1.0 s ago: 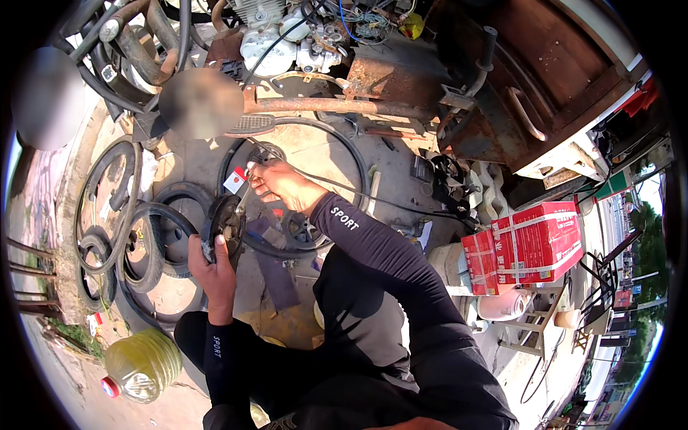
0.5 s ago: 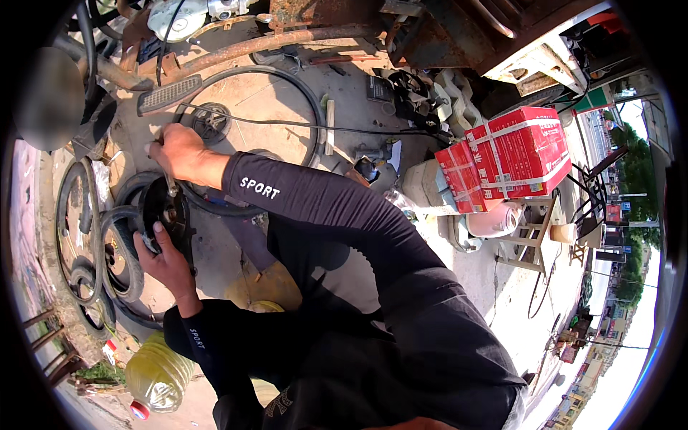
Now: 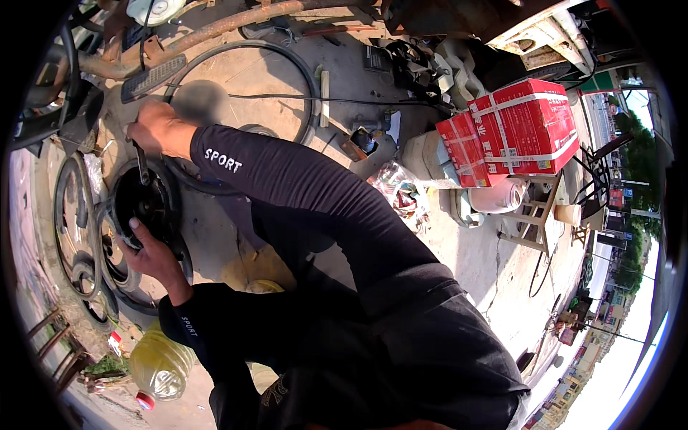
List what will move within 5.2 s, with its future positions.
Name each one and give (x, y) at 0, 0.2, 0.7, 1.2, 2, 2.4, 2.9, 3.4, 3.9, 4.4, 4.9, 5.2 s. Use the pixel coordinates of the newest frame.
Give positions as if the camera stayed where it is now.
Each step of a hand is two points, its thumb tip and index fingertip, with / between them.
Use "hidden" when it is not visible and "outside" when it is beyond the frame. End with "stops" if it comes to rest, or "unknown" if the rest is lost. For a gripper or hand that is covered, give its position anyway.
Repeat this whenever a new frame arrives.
black drum brake plate with metal lever: (145, 202) (145, 213) (142, 204) (139, 210) (135, 212) (135, 211) (138, 213) (142, 209) (133, 214) (136, 204) (130, 201) (132, 197)
left hand: (132, 215)/(126, 217) (129, 220)/(119, 223) (130, 215)/(120, 221) (132, 222)/(124, 229) (127, 226)/(131, 230) (126, 224)/(131, 225) (115, 230)/(118, 215) (116, 226)/(121, 210) (116, 226)/(125, 203) (114, 220)/(125, 194) (107, 229)/(113, 200) (108, 232)/(114, 203)
right hand: (125, 139)/(138, 143) (107, 166)/(119, 158) (133, 156)/(135, 145) (140, 139)/(144, 148) (135, 145)/(142, 155) (138, 143)/(146, 146) (140, 147)/(154, 154) (129, 132)/(149, 139) (131, 171)/(150, 175) (135, 139)/(148, 139) (143, 148)/(153, 145) (142, 130)/(152, 126)

